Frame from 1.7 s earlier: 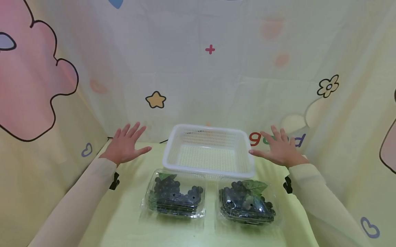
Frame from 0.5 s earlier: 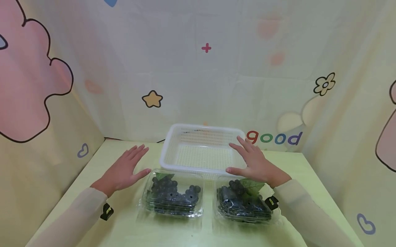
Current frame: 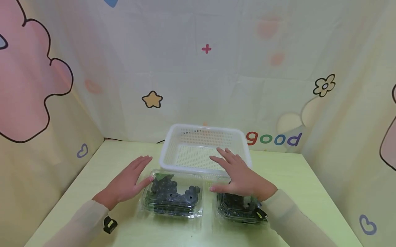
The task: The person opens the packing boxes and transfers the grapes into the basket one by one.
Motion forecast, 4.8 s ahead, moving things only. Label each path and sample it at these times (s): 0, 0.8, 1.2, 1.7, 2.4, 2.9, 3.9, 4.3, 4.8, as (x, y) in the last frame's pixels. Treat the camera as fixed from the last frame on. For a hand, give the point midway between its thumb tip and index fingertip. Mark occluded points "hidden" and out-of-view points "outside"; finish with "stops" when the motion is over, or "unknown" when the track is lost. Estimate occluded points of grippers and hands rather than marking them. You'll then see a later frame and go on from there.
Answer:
left hand: (158, 165) (153, 168) (153, 170) (154, 173) (154, 177) (153, 178) stops
right hand: (212, 169) (182, 190) (176, 194) (173, 200) (173, 198) (171, 197) (162, 197) stops

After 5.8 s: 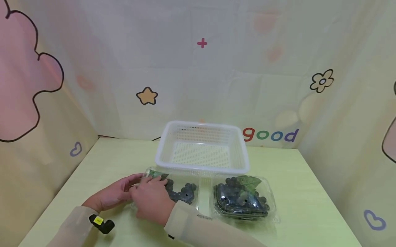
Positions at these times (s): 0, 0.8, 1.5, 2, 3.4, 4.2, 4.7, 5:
right hand: (144, 195) (144, 195) (143, 193) (143, 192) (166, 195) (185, 197) stops

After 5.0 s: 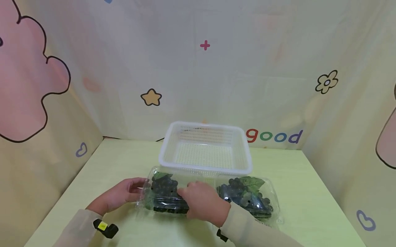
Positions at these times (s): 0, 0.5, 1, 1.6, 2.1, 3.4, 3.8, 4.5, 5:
clear plastic clamshell box: (172, 192) (172, 192) (170, 192) (154, 190) (148, 185) (142, 179) (141, 179) (137, 181) (134, 183)
bunch of dark grapes with leaves: (169, 195) (169, 195) (167, 197) (151, 196) (143, 192) (137, 187) (136, 187) (128, 187) (122, 188)
left hand: (154, 184) (152, 188) (149, 188) (137, 178) (134, 169) (120, 167) (121, 181) (117, 177) (114, 174)
right hand: (189, 198) (188, 193) (187, 189) (168, 181) (162, 172) (153, 161) (157, 162) (160, 160) (165, 168)

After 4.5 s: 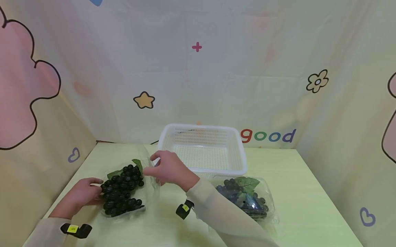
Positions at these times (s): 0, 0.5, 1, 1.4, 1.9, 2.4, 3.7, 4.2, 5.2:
clear plastic clamshell box: (131, 185) (128, 187) (127, 191) (125, 196) (123, 201) (124, 203) (129, 204) stops
bunch of dark grapes with leaves: (121, 191) (116, 193) (111, 195) (105, 198) (99, 202) (99, 204) (106, 201) stops
left hand: (111, 181) (107, 179) (104, 180) (101, 182) (97, 184) (98, 184) (102, 182) stops
right hand: (154, 163) (159, 170) (163, 178) (164, 186) (165, 199) (167, 204) (176, 204) (179, 207) (151, 186)

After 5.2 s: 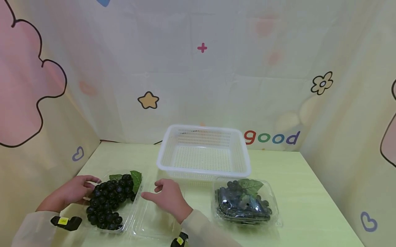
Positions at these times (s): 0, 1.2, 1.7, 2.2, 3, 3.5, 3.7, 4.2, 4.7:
clear plastic clamshell box: (134, 204) (134, 204) (142, 205) (152, 205) (158, 205) stops
bunch of dark grapes with leaves: (109, 200) (110, 200) (118, 201) (128, 202) (134, 202) stops
left hand: (106, 181) (107, 181) (113, 182) (123, 184) (128, 184) stops
right hand: (154, 186) (145, 198) (152, 199) (161, 197) (168, 191) (162, 187) (159, 187) (158, 184) (147, 189)

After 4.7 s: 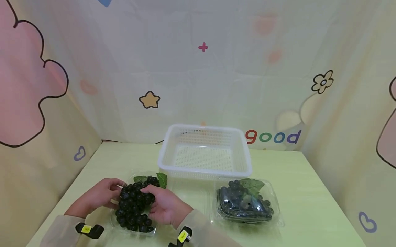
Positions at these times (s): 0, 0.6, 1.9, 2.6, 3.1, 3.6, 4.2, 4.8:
bunch of dark grapes with leaves: (136, 202) (136, 201) (134, 200) (133, 199) (134, 199) (134, 198) (134, 195) (135, 189)
right hand: (148, 188) (146, 188) (140, 184) (138, 184) (138, 185) (132, 184) (132, 184) (134, 178)

